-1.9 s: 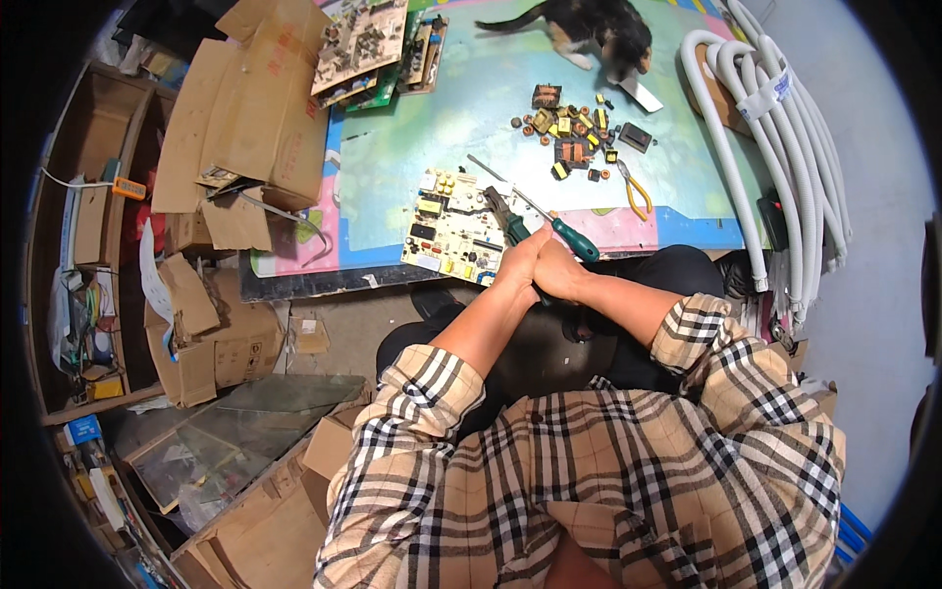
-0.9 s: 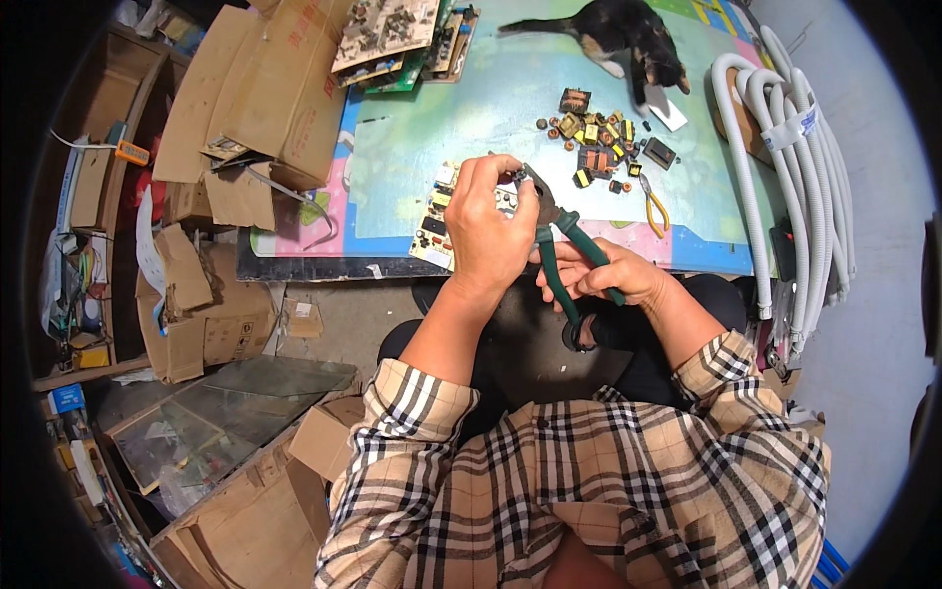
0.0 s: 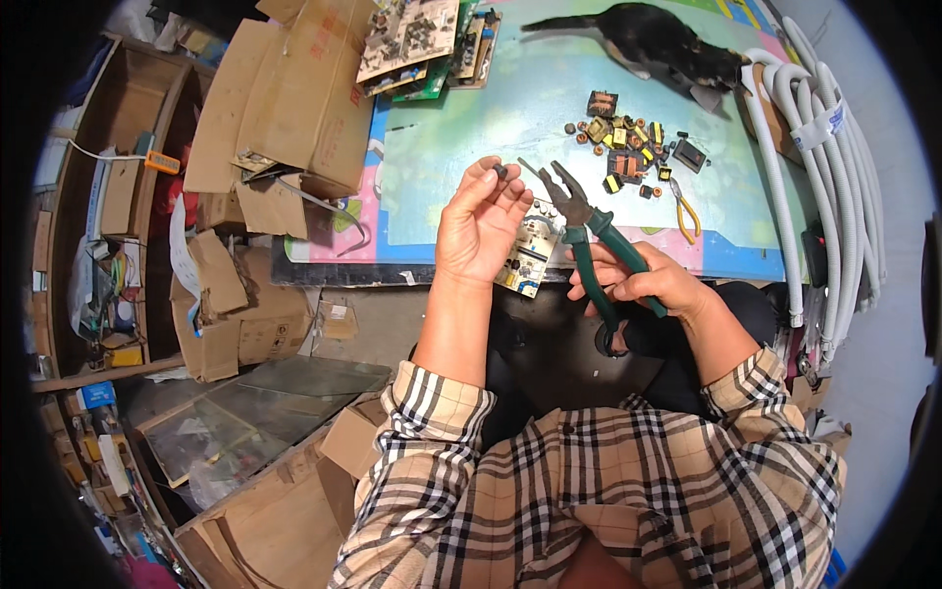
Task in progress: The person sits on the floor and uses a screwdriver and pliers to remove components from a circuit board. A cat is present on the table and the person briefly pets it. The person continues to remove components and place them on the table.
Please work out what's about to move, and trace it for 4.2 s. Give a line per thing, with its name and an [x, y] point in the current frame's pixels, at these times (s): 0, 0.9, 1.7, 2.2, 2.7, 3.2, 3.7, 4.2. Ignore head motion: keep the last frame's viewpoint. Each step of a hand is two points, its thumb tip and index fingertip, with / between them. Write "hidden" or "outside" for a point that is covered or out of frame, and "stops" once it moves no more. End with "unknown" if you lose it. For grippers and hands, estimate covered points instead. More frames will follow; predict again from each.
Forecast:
small dark cylindrical component: [500, 171] [496, 173] [494, 179] [528, 182] [539, 184] [541, 187] [544, 189] [480, 182]
left hand: [489, 175]/[493, 161] [487, 179]/[498, 157] [493, 185]/[497, 163] [526, 185]/[526, 175] [540, 192]/[533, 184] [540, 197]/[535, 188] [537, 197]/[534, 186] [475, 178]/[478, 170]
right hand: [623, 294]/[573, 257] [620, 287]/[580, 250] [617, 286]/[581, 253] [610, 287]/[577, 258] [607, 292]/[581, 260] [605, 291]/[584, 264] [599, 286]/[604, 279] [607, 281]/[595, 265]

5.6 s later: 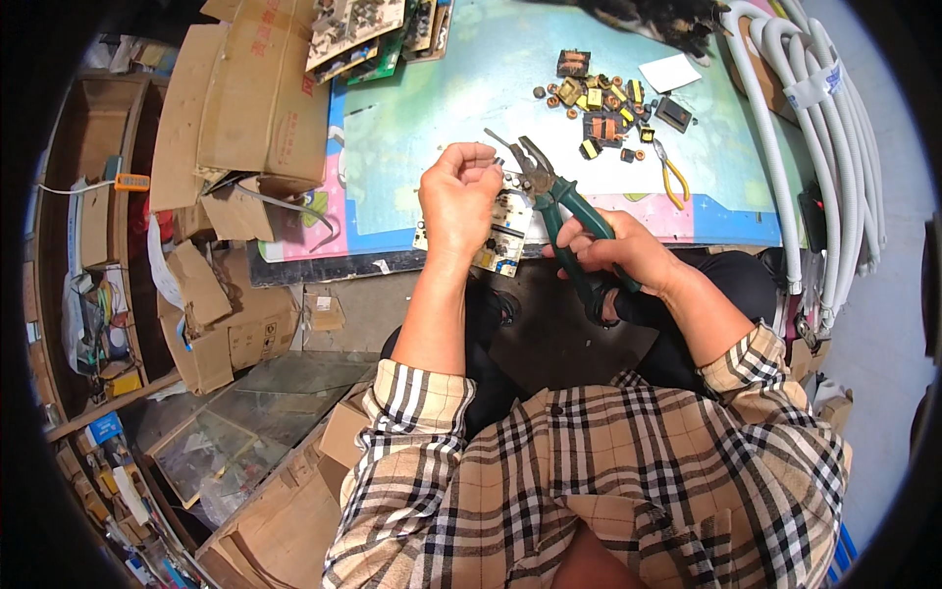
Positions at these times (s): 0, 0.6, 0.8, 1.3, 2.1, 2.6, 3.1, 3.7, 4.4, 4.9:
green-handled pliers: [555, 196] [553, 207] [553, 207] [558, 191] [577, 202] [557, 240] [561, 226] [558, 225] [558, 205] [558, 210]
long green-handled screwdriver: [502, 141] [502, 141] [502, 141] [502, 141] [502, 141] [571, 182] [636, 242] [635, 254] [624, 270] [620, 259]
small dark cylindrical component: [497, 162] [502, 163] [503, 164] [516, 145] [572, 145] hidden hidden hidden hidden hidden
left hand: [498, 168]/[491, 153] [497, 173]/[489, 144] [499, 175]/[490, 144] [513, 171]/[495, 159] [596, 268]/[570, 227] [550, 292]/[524, 275] [539, 271]/[518, 248] [531, 272]/[518, 255] [515, 203]/[521, 185] [518, 214]/[517, 190]
right hand: [588, 259]/[564, 245] [581, 267]/[566, 244] [581, 266]/[568, 244] [577, 249]/[571, 242] [581, 246]/[572, 233] [611, 213]/[624, 199] [648, 278]/[650, 290] [665, 283]/[672, 280] [644, 295]/[656, 296] [627, 283]/[636, 280]

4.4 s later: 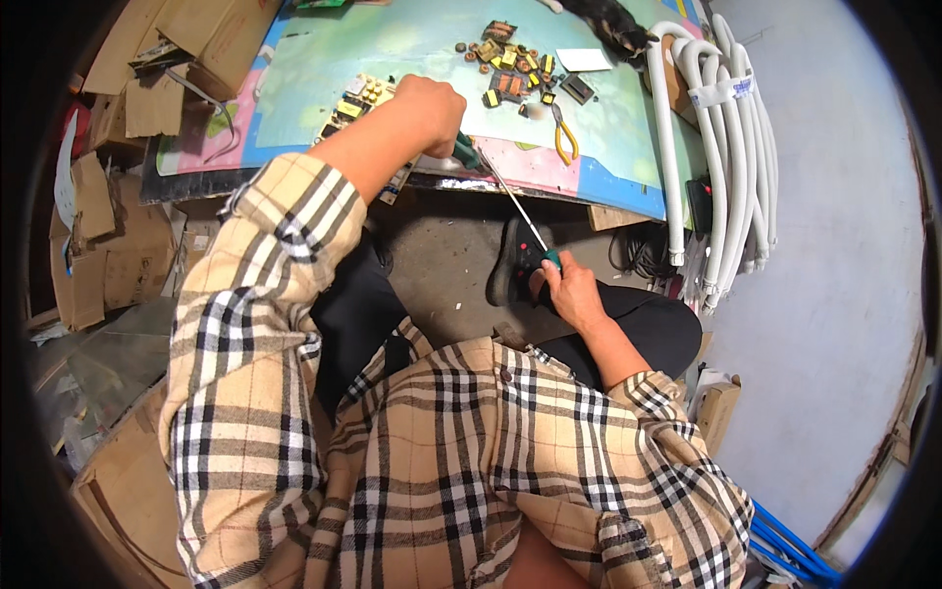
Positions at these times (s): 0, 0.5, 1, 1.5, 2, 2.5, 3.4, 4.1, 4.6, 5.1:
green-handled pliers: [464, 149] [462, 157] [446, 181] [445, 187] stops
long green-handled screwdriver: [527, 219] [523, 208] [519, 192] [513, 174] [526, 160] [517, 163] [504, 191] stops
left hand: [423, 138]/[430, 128] [422, 155]/[425, 134] [400, 210]/[396, 183] [407, 227]/[398, 202] [414, 224]/[396, 199] [408, 227]/[399, 198] [407, 224]/[396, 198] [428, 241]/[425, 226] [413, 244]/[423, 232] [411, 243]/[421, 231]
right hand: [546, 262]/[558, 267] [527, 249]/[536, 250] [523, 243]/[536, 249] [520, 224]/[535, 227] [524, 211]/[535, 218] [518, 211]/[530, 217] [512, 232]/[529, 239] [516, 223]/[533, 229] [514, 225]/[533, 231] [520, 220]/[536, 226]

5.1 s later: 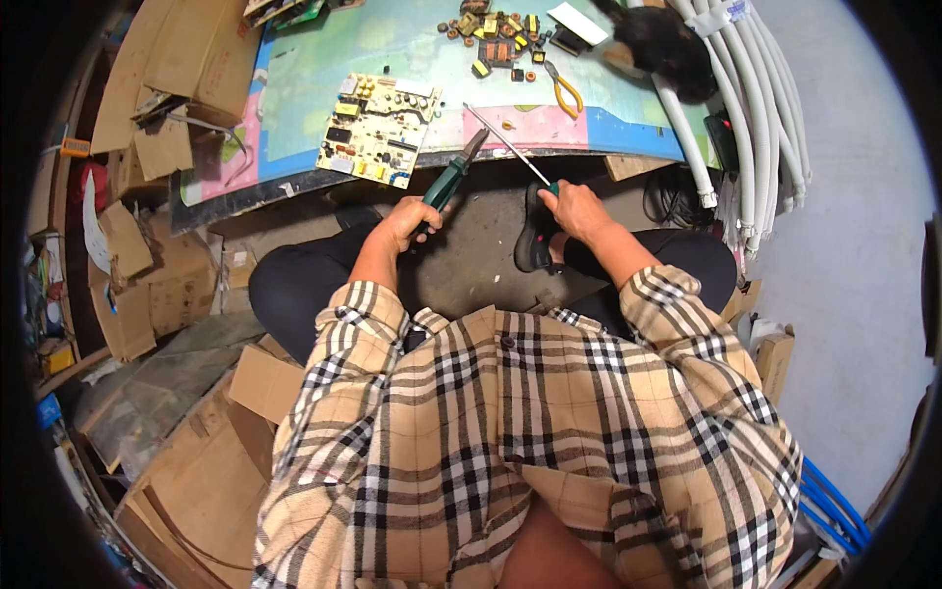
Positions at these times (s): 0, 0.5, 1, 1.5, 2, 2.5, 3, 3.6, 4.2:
long green-handled screwdriver: [518, 155] [506, 162] [507, 159] [511, 152] [509, 156] [501, 159] [513, 147] [497, 136] [502, 163]
right hand: [540, 188]/[559, 191] [527, 189]/[548, 190] [529, 185]/[550, 188] [528, 192]/[551, 196] [525, 188]/[546, 191] [519, 187]/[540, 192] [524, 185]/[544, 191] [514, 179]/[536, 185] [513, 196]/[535, 203]

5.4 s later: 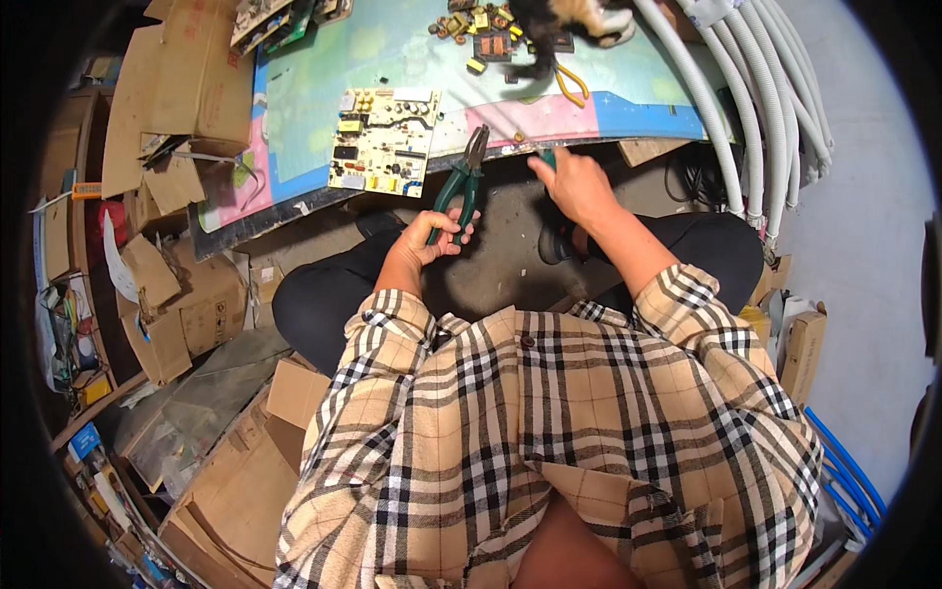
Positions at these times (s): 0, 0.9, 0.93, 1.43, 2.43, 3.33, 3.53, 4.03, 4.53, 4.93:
long green-handled screwdriver: [515, 133] [524, 146] [524, 144] [538, 146] [475, 22] [482, 113] [498, 131] [490, 119] [505, 133] [467, 83]
left hand: [453, 225]/[477, 213] [454, 228]/[472, 213] [455, 227]/[473, 212] [455, 227]/[436, 209] [465, 217]/[435, 202] [461, 220]/[438, 205] stops
right hand: [538, 169]/[565, 170] [546, 172]/[573, 172] [546, 178]/[573, 177] [561, 183]/[585, 182] [514, 63]/[533, 53] [544, 157]/[565, 147] [558, 160]/[580, 154] [550, 154]/[573, 147] [562, 165]/[586, 158] [525, 99]/[535, 83]

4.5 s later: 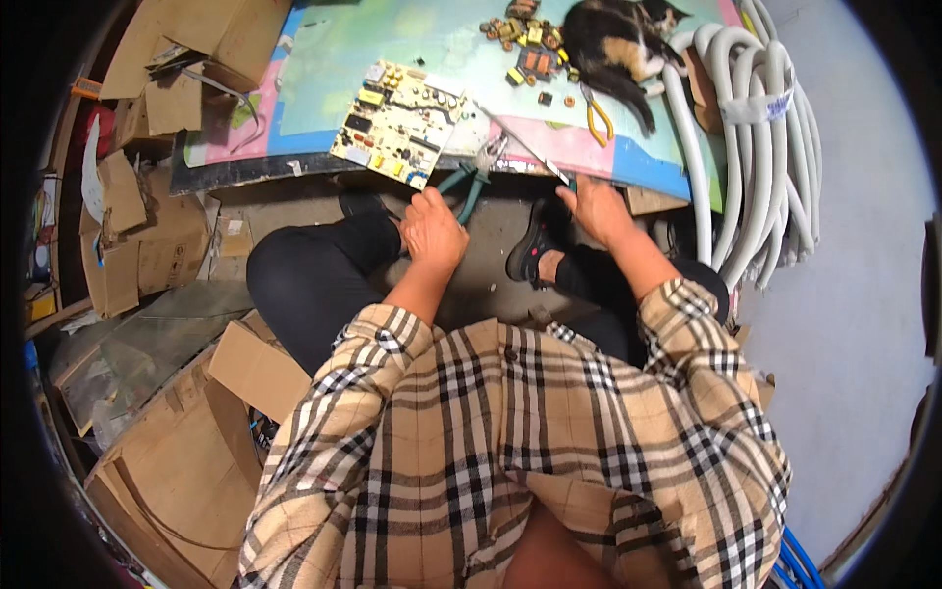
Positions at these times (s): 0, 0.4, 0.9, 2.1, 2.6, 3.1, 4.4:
green-handled pliers: [475, 172] [471, 175] [487, 169] [535, 177] [534, 168] [549, 129] [562, 134]
long green-handled screwdriver: [533, 152] [521, 97] [513, 110] stops
small dark cylindrical component: hidden hidden hidden [489, 127] [468, 140] [454, 146] [438, 161]
left hand: [451, 226]/[431, 206] [450, 223]/[430, 204] [515, 235]/[499, 226] [495, 131]/[485, 122] [467, 144]/[476, 131] [447, 146]/[464, 149] [430, 154]/[442, 171]
right hand: [559, 191]/[582, 189] [544, 120]/[558, 108] [479, 211]/[477, 221] [539, 217]/[555, 231] [538, 210]/[551, 218] [548, 172]/[563, 186] [583, 172]/[590, 170]

